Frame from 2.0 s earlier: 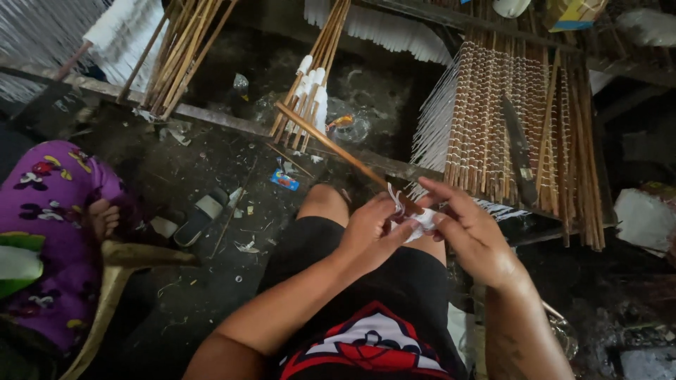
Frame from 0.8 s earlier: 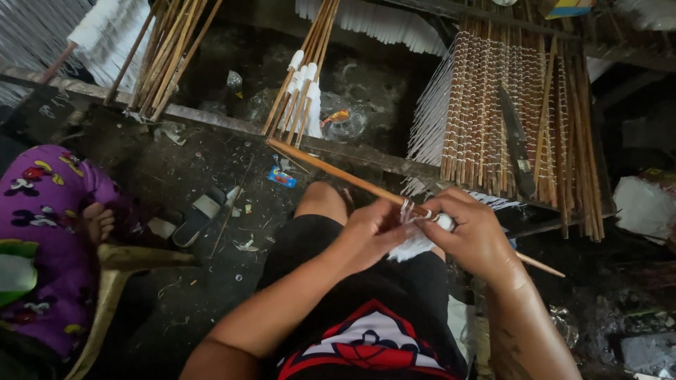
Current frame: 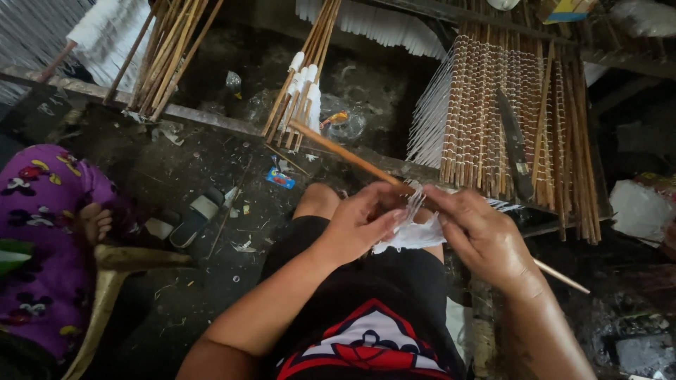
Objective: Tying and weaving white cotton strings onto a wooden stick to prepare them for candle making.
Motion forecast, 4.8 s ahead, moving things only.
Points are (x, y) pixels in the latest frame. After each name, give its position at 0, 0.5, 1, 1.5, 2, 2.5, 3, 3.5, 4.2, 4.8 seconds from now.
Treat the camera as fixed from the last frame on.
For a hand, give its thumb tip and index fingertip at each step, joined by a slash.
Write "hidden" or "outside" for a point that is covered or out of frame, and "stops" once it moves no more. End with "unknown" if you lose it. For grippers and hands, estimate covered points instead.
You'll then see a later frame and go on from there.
long wooden stick: (433, 201) (437, 206) (443, 207) (472, 179) (434, 206) (410, 195) (418, 206) (422, 202) (461, 157) (433, 200)
bundle of white cotton strings: (415, 230) (421, 240) (422, 238) (443, 214) (412, 242) (399, 234) (398, 233) (401, 226) (448, 207) (406, 229)
left hand: (403, 214)/(406, 193) (380, 199)/(391, 194) (378, 200)/(384, 218) (333, 224)/(336, 235) (371, 195)/(384, 193) (351, 175)/(355, 197) (311, 164)/(314, 173) (313, 168)/(319, 168) (308, 198)/(312, 204) (367, 179)/(390, 180)
right hand: (439, 216)/(424, 189) (449, 224)/(428, 200) (441, 217)/(434, 192) (473, 195)/(465, 165) (450, 223)/(439, 204) (424, 217)/(406, 194) (425, 215)/(412, 201) (425, 209)/(417, 198) (481, 167)/(470, 149) (438, 212)/(423, 198)

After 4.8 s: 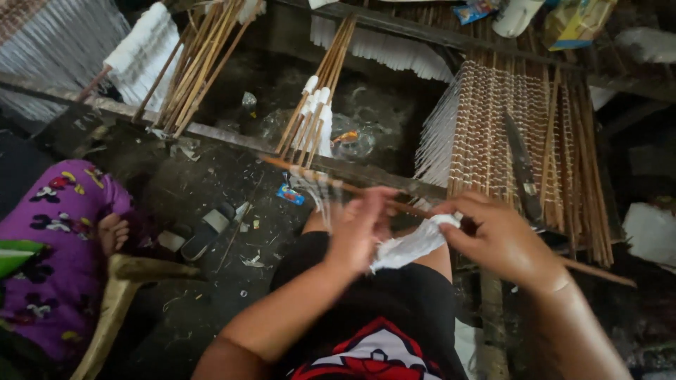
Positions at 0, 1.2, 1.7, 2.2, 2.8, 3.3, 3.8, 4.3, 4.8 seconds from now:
long wooden stick: (438, 216) (397, 200) (397, 194) (397, 191) (401, 201) (401, 196) (390, 193) (385, 195) (370, 194)
bundle of white cotton strings: (412, 244) (425, 247) (435, 243) (439, 238) (429, 246) (433, 254) (429, 248) (424, 250) (399, 252)
left hand: (374, 194)/(397, 196) (428, 224)/(432, 219) (432, 228)/(440, 219) (420, 228)/(420, 223) (408, 217)/(408, 207) (382, 201)/(386, 195) (403, 207)/(416, 215) (393, 214)/(394, 218) (356, 198)/(359, 206)
right hand: (442, 228)/(429, 214) (454, 236)/(442, 209) (456, 236)/(440, 205) (456, 232)/(443, 207) (454, 230)/(449, 219) (455, 225)/(439, 205) (452, 229)/(441, 210) (444, 229)/(437, 213) (427, 222)/(405, 204)

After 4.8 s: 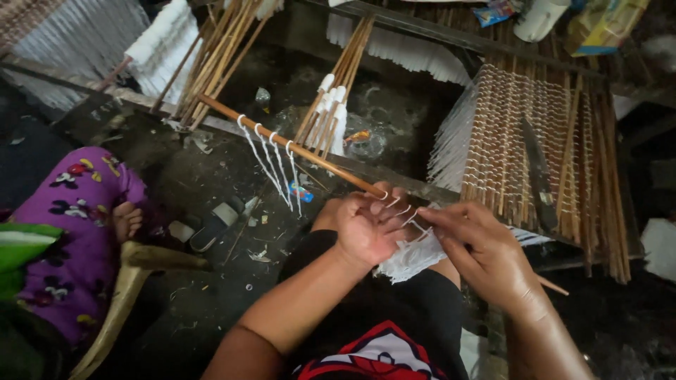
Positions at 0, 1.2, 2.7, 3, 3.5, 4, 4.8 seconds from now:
long wooden stick: (386, 196) (405, 199) (420, 197) (410, 195) (402, 195) (400, 193) (398, 185)
bundle of white cotton strings: (413, 256) (426, 248) (429, 238) (439, 243) (439, 245) (447, 240) (446, 239)
left hand: (370, 200)/(373, 208) (325, 176)/(322, 182) (392, 185)/(409, 186) (421, 208)/(428, 192) (416, 214)/(432, 209) (450, 239)/(452, 226) (436, 215)/(440, 211)
right hand: (444, 227)/(422, 209) (454, 231)/(446, 212) (467, 223)/(455, 209) (468, 228)/(456, 204) (471, 229)/(457, 204) (471, 230)/(457, 202) (481, 232)/(464, 202)

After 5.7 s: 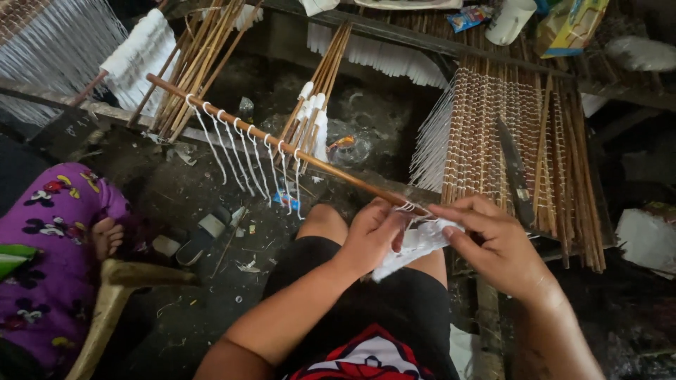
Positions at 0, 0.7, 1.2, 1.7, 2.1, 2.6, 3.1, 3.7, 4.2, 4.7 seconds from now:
long wooden stick: (380, 192) (373, 185) (373, 186) (379, 188) (373, 187) (367, 186) (352, 189) (343, 189) (347, 190) (367, 197)
bundle of white cotton strings: (418, 243) (425, 250) (428, 257) (430, 255) (426, 264) (423, 261) (416, 259) (403, 255) stops
left hand: (407, 210)/(403, 243) (398, 222)/(400, 216) (404, 219)/(412, 210) (402, 218)/(414, 214) (375, 198)/(389, 212) (380, 207)/(389, 210) (375, 208)/(374, 222) (360, 210)/(356, 215) (354, 207)/(353, 212) (321, 188)/(318, 194)
right hand: (448, 232)/(431, 205) (439, 229)/(443, 215) (446, 224)/(430, 203) (458, 233)/(434, 201) (454, 234)/(429, 203) (456, 236)/(431, 203) (439, 238)/(434, 217) (432, 238)/(409, 209) (426, 238)/(406, 209) (435, 239)/(424, 218)

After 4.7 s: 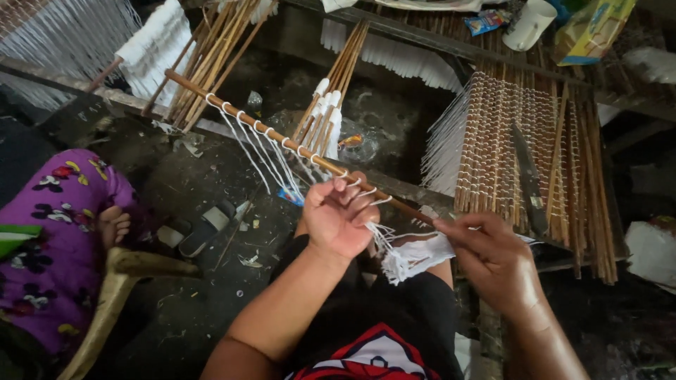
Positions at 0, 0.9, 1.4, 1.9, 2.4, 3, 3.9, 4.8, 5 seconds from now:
long wooden stick: (386, 197) (411, 188) (419, 177) (395, 204) (394, 208) (372, 197) (366, 184) (366, 178) (363, 183)
bundle of white cotton strings: (418, 255) (447, 251) (459, 232) (434, 249) (429, 253) (437, 253) (436, 248) (443, 246) (439, 252)
left hand: (339, 185)/(337, 192) (340, 194)/(339, 205) (347, 238)/(347, 241) (384, 204)/(417, 201) (356, 192)/(406, 196) (395, 207)/(409, 198) (414, 217)/(419, 211) (424, 226)/(436, 226) (413, 224)/(422, 227)
right hand: (453, 243)/(444, 222) (477, 226)/(471, 210) (487, 210)/(474, 191) (463, 231)/(440, 210) (461, 234)/(439, 216) (462, 238)/(451, 219) (466, 231)/(451, 209) (466, 236)/(453, 211) (466, 239)/(454, 214)

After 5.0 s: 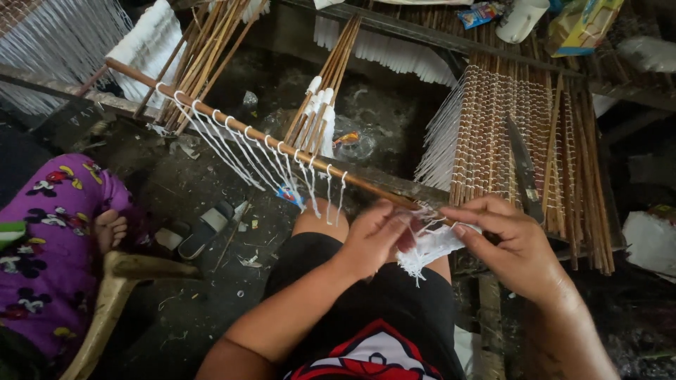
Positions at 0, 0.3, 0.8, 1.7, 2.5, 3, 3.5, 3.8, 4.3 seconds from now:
long wooden stick: (354, 180) (357, 178) (340, 176) (352, 175) (395, 156) (354, 184) (314, 178) stops
bundle of white cotton strings: (432, 247) (433, 245) (424, 248) (419, 239) (437, 210) (414, 226) (405, 232) (404, 231) (414, 235)
left hand: (406, 220)/(416, 223) (402, 216)/(411, 215) (389, 204)/(388, 216) (345, 190)/(341, 199) (328, 231)/(330, 234) (399, 199)/(412, 193) (372, 194)/(384, 189) (371, 195)/(382, 191) (379, 199)/(387, 200)
right hand: (458, 234)/(445, 209) (462, 230)/(453, 214) (453, 233)/(440, 210) (448, 227)/(436, 209) (468, 183)/(451, 164) (417, 208)/(413, 203) (459, 217)/(439, 220) (450, 215)/(427, 209) (463, 218)/(435, 199)

